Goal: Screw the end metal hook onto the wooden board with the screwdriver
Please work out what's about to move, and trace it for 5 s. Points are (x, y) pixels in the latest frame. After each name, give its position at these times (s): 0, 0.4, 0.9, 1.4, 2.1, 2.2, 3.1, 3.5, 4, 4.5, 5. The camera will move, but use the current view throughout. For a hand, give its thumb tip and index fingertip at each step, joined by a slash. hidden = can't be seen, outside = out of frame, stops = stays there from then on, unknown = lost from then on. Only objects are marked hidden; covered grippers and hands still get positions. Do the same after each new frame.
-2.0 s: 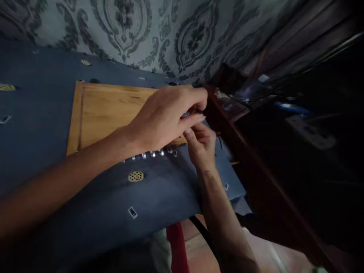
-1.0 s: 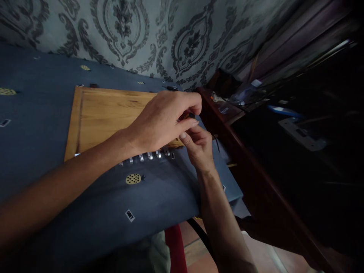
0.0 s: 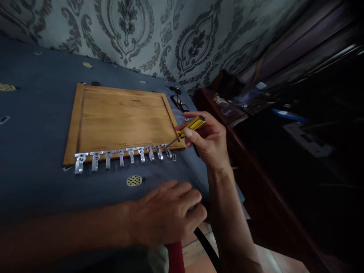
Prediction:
left hand: (198, 212)/(191, 210) (172, 179)/(175, 169) (169, 179)/(173, 169) (170, 181)/(172, 170) (171, 180)/(170, 170) stops
right hand: (183, 129)/(183, 117) (189, 125)/(181, 119) (190, 124)/(187, 118) (194, 120)/(190, 118) (191, 121)/(194, 122) (191, 121)/(195, 122) (185, 127)/(186, 121) (188, 129)/(186, 115) (185, 127)/(185, 123) (179, 127)/(186, 128) (176, 132)/(184, 131)

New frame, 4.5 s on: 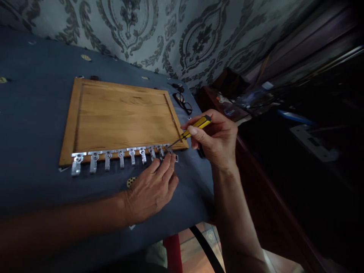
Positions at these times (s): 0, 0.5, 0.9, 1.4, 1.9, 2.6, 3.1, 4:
left hand: (173, 183)/(170, 173) (172, 182)/(171, 172) (171, 182)/(171, 172) (171, 183)/(171, 172) (172, 182)/(170, 173) (172, 178)/(172, 171) (217, 124)/(195, 123) (198, 122)/(194, 120)
right hand: (185, 127)/(192, 129) (181, 133)/(189, 131) (183, 136)/(187, 128) (180, 138)/(185, 135) (180, 138)/(182, 135) (179, 137)/(183, 135) (181, 143)/(189, 143) (167, 157)/(171, 161)

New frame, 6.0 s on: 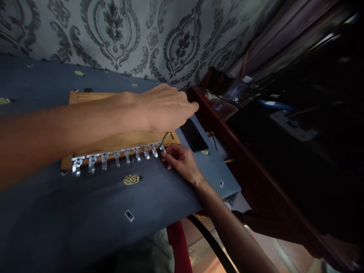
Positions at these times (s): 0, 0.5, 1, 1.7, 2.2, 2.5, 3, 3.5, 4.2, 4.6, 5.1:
yellow and black screwdriver: hidden (166, 135) (166, 136) (165, 139) (165, 138) (165, 137) (164, 139) (163, 141) (163, 142) (178, 124) (181, 126)

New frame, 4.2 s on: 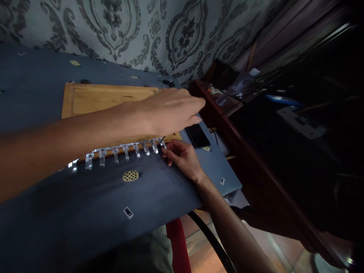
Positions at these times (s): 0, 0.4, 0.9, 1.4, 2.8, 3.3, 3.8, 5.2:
yellow and black screwdriver: (164, 137) (180, 119) (184, 121) (182, 120) hidden hidden (184, 120) (178, 103)
left hand: (197, 116)/(190, 115) (180, 122)/(197, 121) (183, 124)/(182, 122) (178, 122)/(182, 126) unknown

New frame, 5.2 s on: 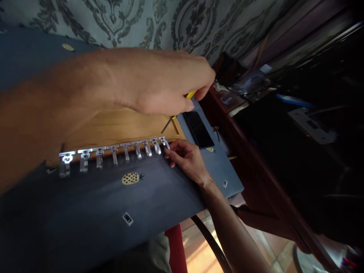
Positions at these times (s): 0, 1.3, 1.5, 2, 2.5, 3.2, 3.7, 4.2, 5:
yellow and black screwdriver: (187, 99) (194, 162) (195, 172) (190, 165) (136, 125) (108, 117) (106, 117) (110, 112) (92, 94)
black smartphone: (198, 129) (198, 129) (198, 129) (198, 129) (198, 129) (198, 129) (193, 119) (197, 125) (211, 134)
left hand: (185, 104)/(190, 98) (202, 186)/(200, 172) (167, 195)/(167, 170) (108, 183)/(118, 175) outside/(120, 245) unknown
right hand: (162, 152)/(169, 153) (155, 185)/(159, 177) (172, 175)/(168, 173) (177, 168)/(170, 157) (141, 136)/(136, 129) (116, 119)/(113, 114) (186, 120)/(186, 115) (190, 133)/(203, 122) (213, 135)/(209, 128)

